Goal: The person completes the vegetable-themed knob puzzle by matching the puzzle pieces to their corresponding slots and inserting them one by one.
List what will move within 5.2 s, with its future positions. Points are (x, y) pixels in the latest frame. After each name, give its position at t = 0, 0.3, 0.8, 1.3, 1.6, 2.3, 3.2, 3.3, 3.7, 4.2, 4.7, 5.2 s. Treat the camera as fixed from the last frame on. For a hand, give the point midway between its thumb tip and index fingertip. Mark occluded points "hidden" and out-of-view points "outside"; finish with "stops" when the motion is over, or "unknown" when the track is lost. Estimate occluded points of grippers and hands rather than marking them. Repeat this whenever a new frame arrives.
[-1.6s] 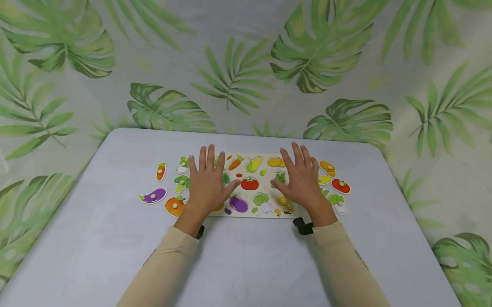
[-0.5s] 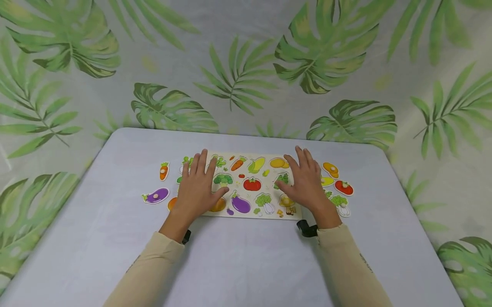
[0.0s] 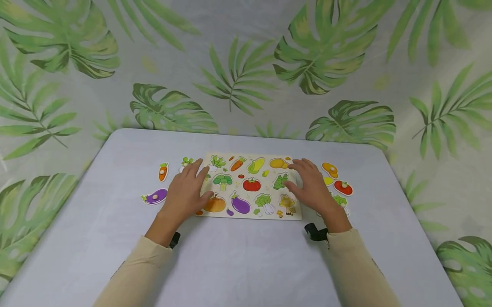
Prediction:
yellow-green corn puzzle piece: (327, 181) (327, 181) (327, 181) (327, 181) (327, 181) (327, 181) (327, 181) (327, 181) (321, 181) (320, 181) (308, 175) (300, 172)
left hand: (215, 180) (205, 191) (203, 196) (208, 201) stops
right hand: (289, 175) (304, 179) (326, 183) (339, 189) (340, 190) (338, 185) (325, 179) (324, 180) (323, 180) (323, 179) (310, 174) (303, 170)

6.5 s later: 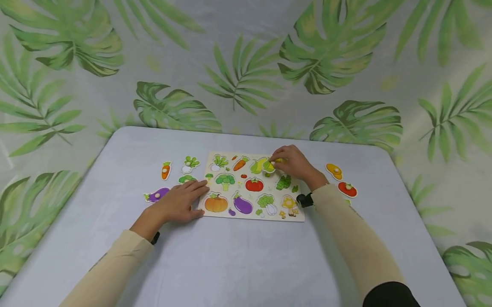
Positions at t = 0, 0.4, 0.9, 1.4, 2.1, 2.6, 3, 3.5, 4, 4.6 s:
yellow-green corn puzzle piece: (271, 166) (265, 166) (261, 166) stops
right hand: (275, 164) (269, 163) (265, 164) (262, 163) (261, 164) (261, 164) (261, 164) (267, 157) (288, 154) (313, 156)

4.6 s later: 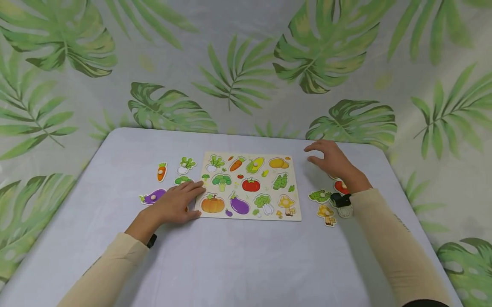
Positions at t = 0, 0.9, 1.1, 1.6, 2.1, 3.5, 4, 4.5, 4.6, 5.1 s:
orange-yellow potato puzzle piece: (330, 170) (330, 170) (330, 170) (330, 170) (331, 170) (335, 168) (331, 166) (330, 167) (327, 165) (315, 159)
right hand: (309, 155) (338, 164) (336, 166) (332, 169) (334, 169) (339, 167) (333, 165) (332, 166) (330, 164) (319, 159)

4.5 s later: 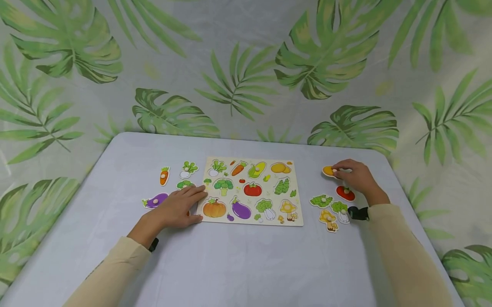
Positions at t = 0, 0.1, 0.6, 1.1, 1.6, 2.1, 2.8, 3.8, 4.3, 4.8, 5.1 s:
orange-yellow potato puzzle piece: (331, 171) (329, 170) (317, 163) (309, 163) (299, 164) (291, 165) (287, 166) (280, 167) stops
right hand: (334, 170) (332, 169) (321, 163) (312, 162) (303, 163) (295, 163) (291, 164) (283, 166) stops

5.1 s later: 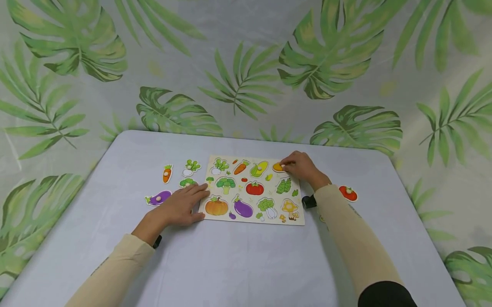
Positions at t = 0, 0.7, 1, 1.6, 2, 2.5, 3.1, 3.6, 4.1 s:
right hand: (285, 165) (284, 165) (285, 165) (285, 165) (299, 162) (320, 171) (327, 196) (326, 200) (326, 200)

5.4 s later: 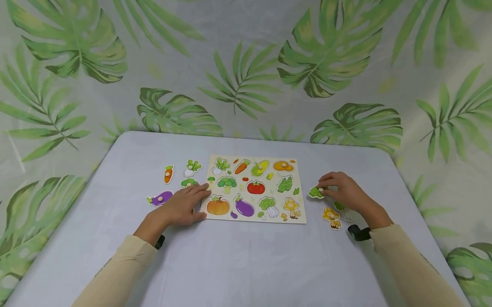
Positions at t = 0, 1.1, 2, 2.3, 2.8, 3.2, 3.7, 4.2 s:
green pea pod puzzle piece: (319, 193) (294, 185) (287, 185) stops
right hand: (322, 190) (297, 184) (287, 183) stops

